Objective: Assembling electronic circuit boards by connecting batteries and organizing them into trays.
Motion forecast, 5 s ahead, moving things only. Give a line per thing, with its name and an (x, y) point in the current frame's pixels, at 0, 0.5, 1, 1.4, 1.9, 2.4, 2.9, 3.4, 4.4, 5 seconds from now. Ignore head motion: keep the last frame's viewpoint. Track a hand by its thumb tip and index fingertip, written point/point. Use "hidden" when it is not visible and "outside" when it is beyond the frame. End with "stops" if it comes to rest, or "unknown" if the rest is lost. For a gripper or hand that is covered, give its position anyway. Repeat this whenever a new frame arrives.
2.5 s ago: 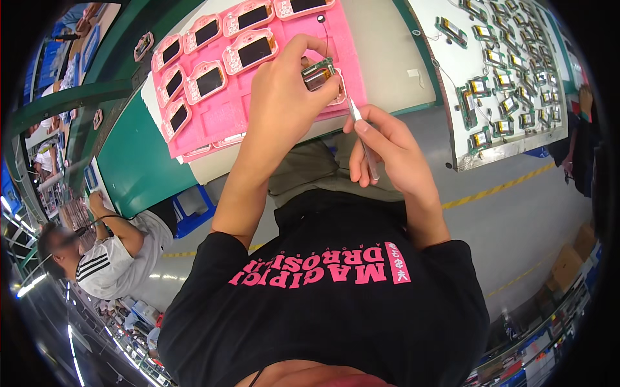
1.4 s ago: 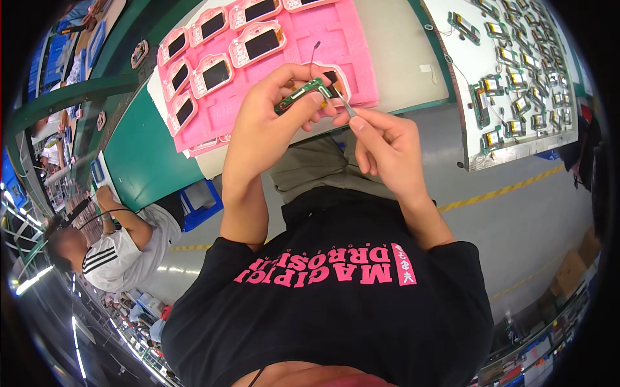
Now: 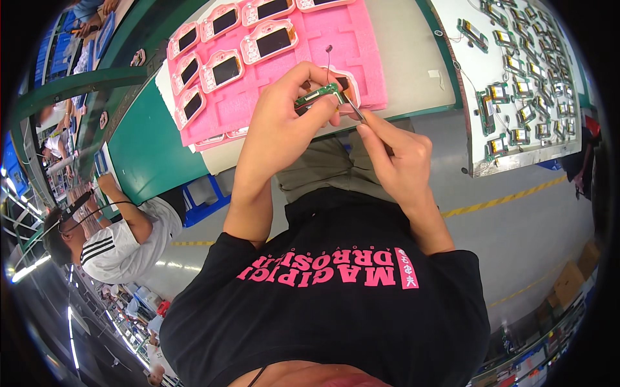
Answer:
metal tweezers: (356, 112) (361, 115) (363, 119) (363, 118) (376, 125) (359, 143) (342, 109) (337, 105) (430, 112) (418, 144)
green circuit board with battery: (318, 95) (322, 97) (326, 98) (326, 98) (337, 101) (338, 116) (326, 95) (328, 96) outside (167, 56)
pink casing with screen: (341, 90) (344, 92) (347, 95) (348, 94) (361, 98) (351, 106) (334, 92) (336, 94) outside (167, 56)
right hand: (364, 132)/(363, 115) (369, 134)/(367, 118) (373, 138)/(368, 118) (370, 140)/(368, 121) (383, 145)/(376, 132) (370, 140)/(359, 114) (348, 114)/(333, 83) (338, 113)/(325, 85) (421, 109)/(420, 101) (407, 146)/(410, 140)

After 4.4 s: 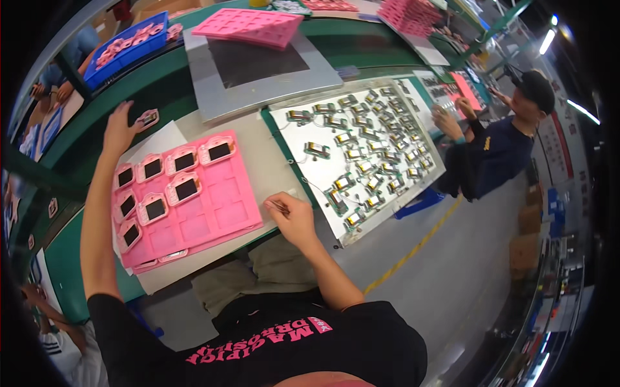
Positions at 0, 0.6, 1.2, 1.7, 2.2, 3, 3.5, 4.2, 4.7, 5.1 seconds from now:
metal tweezers: (277, 207) (279, 229) (281, 240) (284, 235) (283, 224) (283, 223) (276, 217) (338, 226) (329, 229) (321, 231)
green circuit board with battery: (147, 119) (83, 178) stops
pink casing with screen: (147, 119) (83, 178) stops
green circuit board with battery: (336, 201) (336, 201) (336, 201) (336, 201) (336, 201) (336, 201) (336, 201) (336, 201) (305, 216) (305, 221)
green circuit board with battery: (344, 183) (344, 183) (344, 183) (344, 183) (344, 183) (344, 183) (344, 183) (344, 183) (311, 206) (323, 203)
left hand: (132, 121)/(127, 102) outside outside outside/(334, 378) (331, 349)/(354, 334) (321, 333)/(345, 321) (294, 347)/(314, 337) (279, 305)/(287, 297) (295, 262)/(303, 249) (292, 249)/(300, 243)
right hand: (271, 207)/(270, 204) (271, 232)/(274, 228) (274, 242)/(275, 239) (276, 236)/(277, 234) (276, 224)/(275, 223) (275, 222)/(273, 220) (269, 225)/(269, 223) (327, 230)/(334, 222) (301, 261)/(304, 251) (304, 244)/(305, 243)

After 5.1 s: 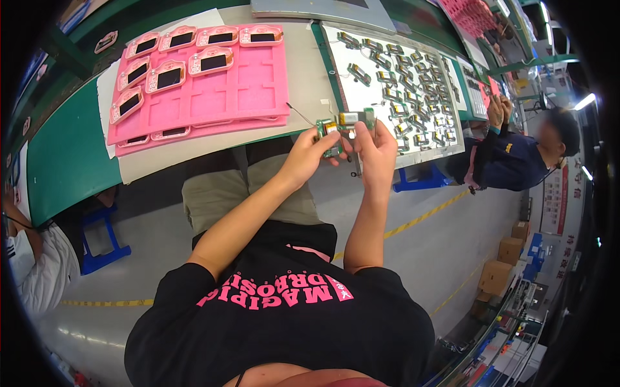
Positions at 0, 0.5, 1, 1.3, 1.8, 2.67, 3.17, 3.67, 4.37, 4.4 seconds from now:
metal tweezers: (380, 116) (378, 103) (311, 83) (330, 73) (316, 110) (309, 97) (309, 96) (317, 72) (298, 68) (297, 69)
pink casing with screen: (211, 62) (211, 62) (211, 62) (211, 62) (233, 65) (283, 76) (295, 74) (304, 51) (292, 55) (291, 55)
green circuit board with battery: (329, 136) (286, 134) (206, 117) (197, 71) (230, 39) (257, 75) (261, 78) (242, 69) (251, 84) (251, 84)
green circuit board with battery: (356, 120) (361, 105) (317, 99) (314, 94) stops
left hand: (335, 134)/(342, 133) (274, 132)/(278, 126) (178, 113)/(182, 115) (191, 52)/(195, 59) (244, 37)/(233, 22) (293, 63)/(287, 48) (296, 66)/(290, 49) (293, 50)/(295, 47) (281, 61)/(284, 62) (281, 61)/(284, 61)
right hand: (353, 128)/(355, 128) (354, 97)/(353, 106) (296, 86)/(316, 81) (310, 79)/(323, 68) (306, 111)/(299, 107) (309, 88)/(298, 96) (308, 87)/(299, 94) (322, 77)/(309, 80) (303, 80)/(291, 80) (303, 79)/(291, 79)

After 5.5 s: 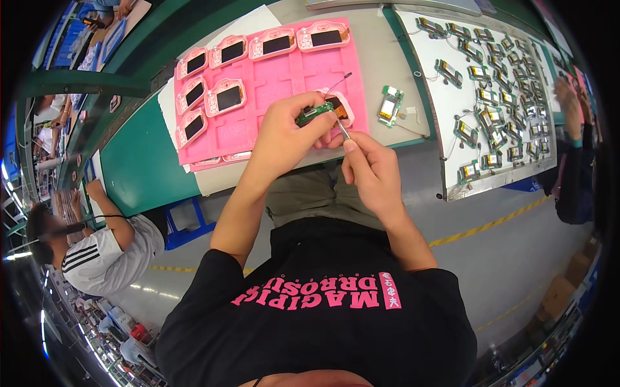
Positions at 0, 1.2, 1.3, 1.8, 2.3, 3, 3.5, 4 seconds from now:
metal tweezers: (344, 133) (348, 135) (349, 136) (355, 133) (351, 134) (341, 144) (341, 143) (374, 145)
pink casing with screen: (334, 109) (341, 115) (341, 115) (344, 112) (336, 113) (328, 121) (327, 122) (360, 123)
green circuit board with battery: (315, 113) (319, 105) (318, 104) (321, 99) (310, 112) (307, 131) (310, 132) (343, 124)
left hand: (328, 121)/(329, 124) (338, 116)/(333, 103) (339, 115)/(334, 101) (344, 111)/(337, 96) (325, 120)/(326, 108) (320, 139)/(322, 137) (322, 138)/(323, 139) (357, 131)/(359, 127)
right hand: (347, 146)/(333, 147) (353, 148)/(338, 154) (353, 148)/(338, 154) (358, 146)/(342, 151) (353, 149)/(340, 154) (348, 159)/(338, 159) (348, 161)/(340, 162) (383, 159)/(370, 164)

